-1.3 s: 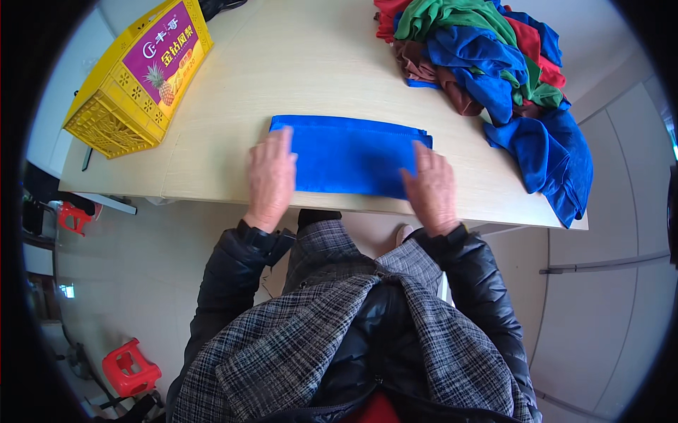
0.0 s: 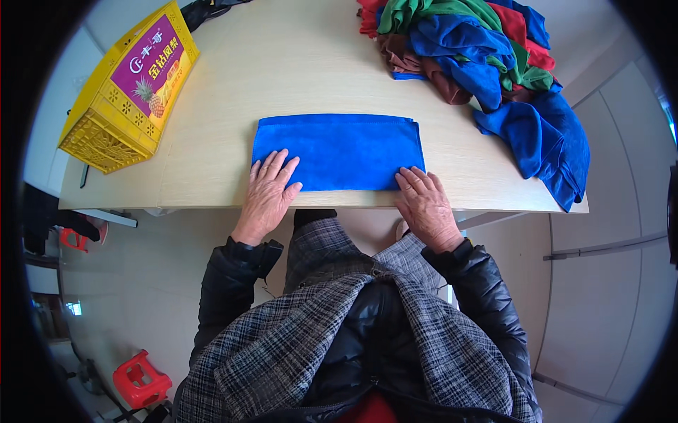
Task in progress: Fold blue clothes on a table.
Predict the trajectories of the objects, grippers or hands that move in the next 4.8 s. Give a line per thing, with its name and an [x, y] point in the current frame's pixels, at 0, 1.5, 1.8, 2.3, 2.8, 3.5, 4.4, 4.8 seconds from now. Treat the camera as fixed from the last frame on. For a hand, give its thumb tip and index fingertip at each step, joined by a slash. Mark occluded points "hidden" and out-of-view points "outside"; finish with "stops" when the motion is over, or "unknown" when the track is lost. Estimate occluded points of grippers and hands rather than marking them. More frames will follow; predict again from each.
blue cloth: [338, 152] [331, 153] [331, 153] [333, 152] [335, 149] [320, 152] [364, 142] [369, 145]
right hand: [395, 201]/[395, 170] [376, 108]/[382, 108] [390, 114]/[383, 122] [355, 156]/[363, 133] [375, 147]/[390, 123] [319, 162]/[328, 131] [339, 224]/[333, 188] [341, 224]/[334, 188]

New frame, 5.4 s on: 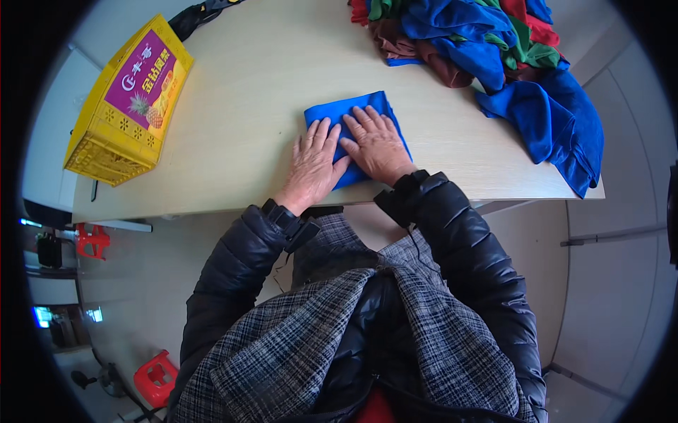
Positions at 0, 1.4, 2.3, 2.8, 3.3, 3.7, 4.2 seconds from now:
left hand: [346, 158]/[335, 126] [357, 135]/[347, 110] [358, 143]/[347, 113] [348, 143]/[339, 118] [348, 150]/[338, 124] [365, 182]/[361, 145] [366, 180]/[360, 145]
right hand: [344, 142]/[347, 116] [364, 132]/[371, 106] [359, 128]/[368, 102] [344, 139]/[352, 114] [367, 141]/[370, 114] [369, 153]/[374, 124] [394, 166]/[396, 135]

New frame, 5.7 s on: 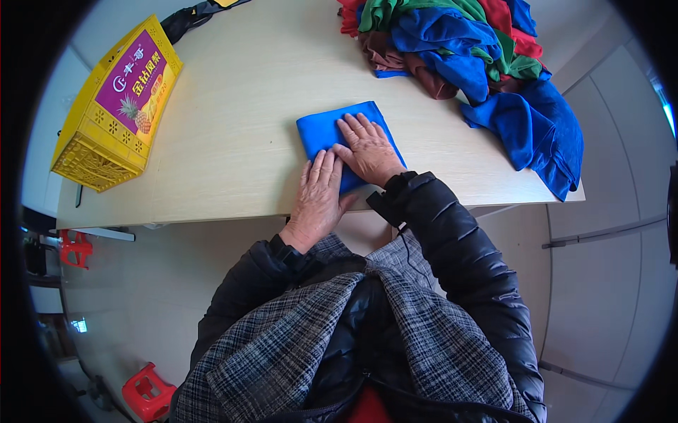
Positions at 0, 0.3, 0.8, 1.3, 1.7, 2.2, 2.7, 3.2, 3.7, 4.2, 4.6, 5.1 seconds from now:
blue cloth: [347, 146] [345, 145] [354, 153] [354, 158] [355, 159] [349, 154] [347, 157] [345, 155] [343, 153] [340, 153] [344, 149] [342, 146]
left hand: [352, 196]/[339, 157] [349, 185]/[337, 152] [335, 177]/[328, 157] [362, 154]/[352, 128] [355, 148]/[340, 122] [350, 145]/[337, 119] [318, 143]/[306, 118] [97, 119]/[83, 117] [90, 120]/[86, 119] [87, 124]/[87, 121] [145, 111]/[135, 97] [363, 168]/[342, 133]
right hand: [336, 147]/[343, 120] [355, 140]/[365, 116] [367, 150]/[373, 133] [362, 153]/[373, 126] [363, 149]/[373, 123] [353, 148]/[358, 122] [354, 163]/[356, 135] unknown

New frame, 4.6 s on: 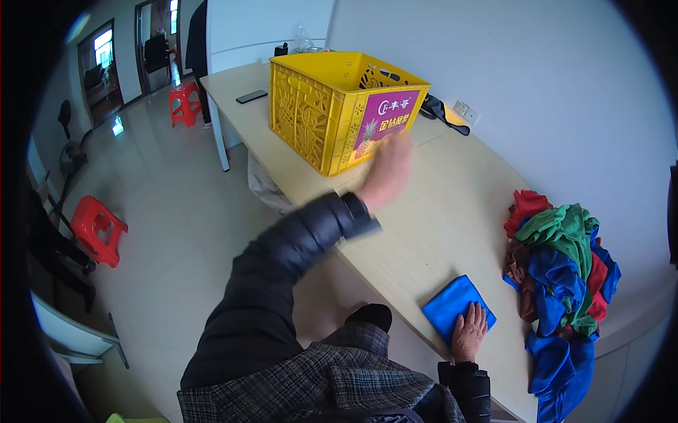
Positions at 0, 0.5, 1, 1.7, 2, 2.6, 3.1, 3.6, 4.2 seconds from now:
blue cloth: [457, 310] [469, 307] [477, 324] [482, 319] [481, 325] [485, 317] [483, 312] stops
left hand: [402, 165]/[406, 148] [462, 331]/[468, 302] [463, 325]/[469, 298] [467, 309]/[470, 286] [465, 303]/[466, 279] [448, 333]/[462, 308] [443, 301]/[457, 281] [442, 311]/[454, 290] [445, 311]/[455, 288]
right hand: [460, 318]/[473, 304] [456, 319]/[470, 305] [469, 319]/[485, 310] [466, 312]/[483, 304] [476, 320]/[492, 315] [465, 305]/[477, 293] [463, 317]/[479, 304] [455, 303]/[469, 289] [458, 303]/[473, 290]

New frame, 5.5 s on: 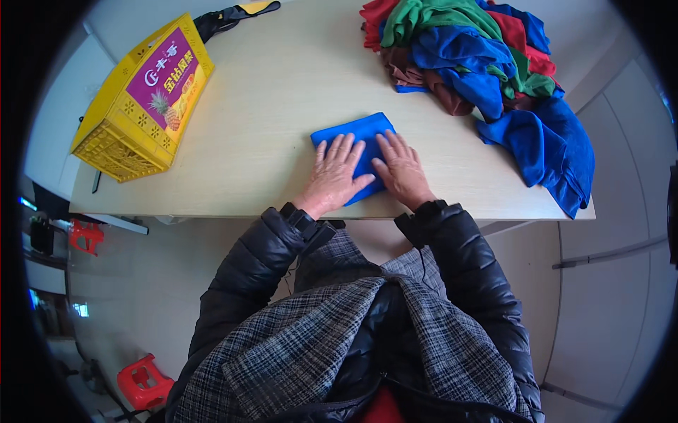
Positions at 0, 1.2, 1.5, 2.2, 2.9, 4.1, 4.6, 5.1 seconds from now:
blue cloth: [360, 157] [213, 129] [212, 129] [207, 133] stops
blue cloth: [517, 141] [517, 141] [522, 135] [393, 141] [346, 123] [355, 168] [356, 170] [354, 128]
left hand: [370, 178]/[360, 141] [233, 128]/[216, 117] [229, 148]/[223, 136] [353, 128]/[365, 98] [293, 65]/[313, 65] [399, 173]/[396, 161] [392, 151]/[393, 158] [281, 52]/[293, 58]
right hand: [376, 162]/[382, 137] [497, 117]/[498, 118] [541, 130]/[548, 128] [421, 93]/[413, 97] [394, 155]/[393, 132] [421, 138]/[402, 142] [397, 159]/[394, 141] [446, 141]/[440, 133]

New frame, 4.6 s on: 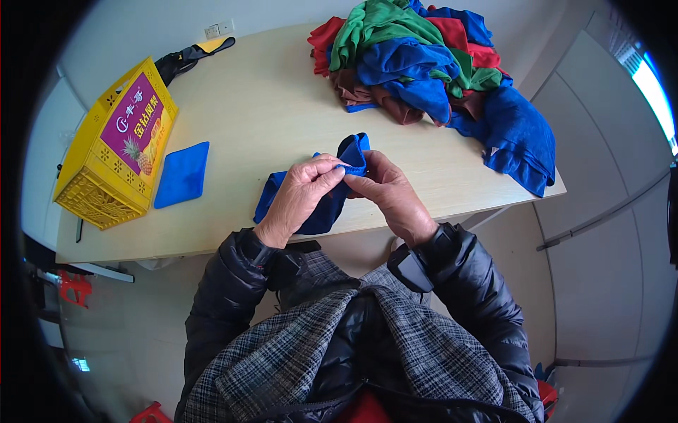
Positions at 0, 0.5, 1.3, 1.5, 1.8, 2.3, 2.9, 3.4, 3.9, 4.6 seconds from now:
blue cloth: [312, 190] [306, 153] [309, 131] [304, 116] [327, 179] [318, 170] [316, 186] [311, 179] [319, 188] [337, 183]
left hand: [343, 169]/[346, 174] [236, 94]/[247, 98] [106, 114]/[113, 105] [115, 106]/[121, 98] [179, 114]/[183, 113] [247, 101]/[250, 106] [339, 158]/[331, 160] [344, 169]/[342, 167] [317, 110]/[315, 110] [309, 87]/[308, 91]
right hand: [349, 174]/[346, 159] [394, 150]/[388, 144] [541, 109]/[538, 110] [546, 90]/[542, 93] [482, 102]/[481, 109] [394, 108]/[393, 114] [344, 153]/[342, 158] [350, 157]/[345, 166] [350, 191]/[349, 187] [404, 171]/[402, 165]

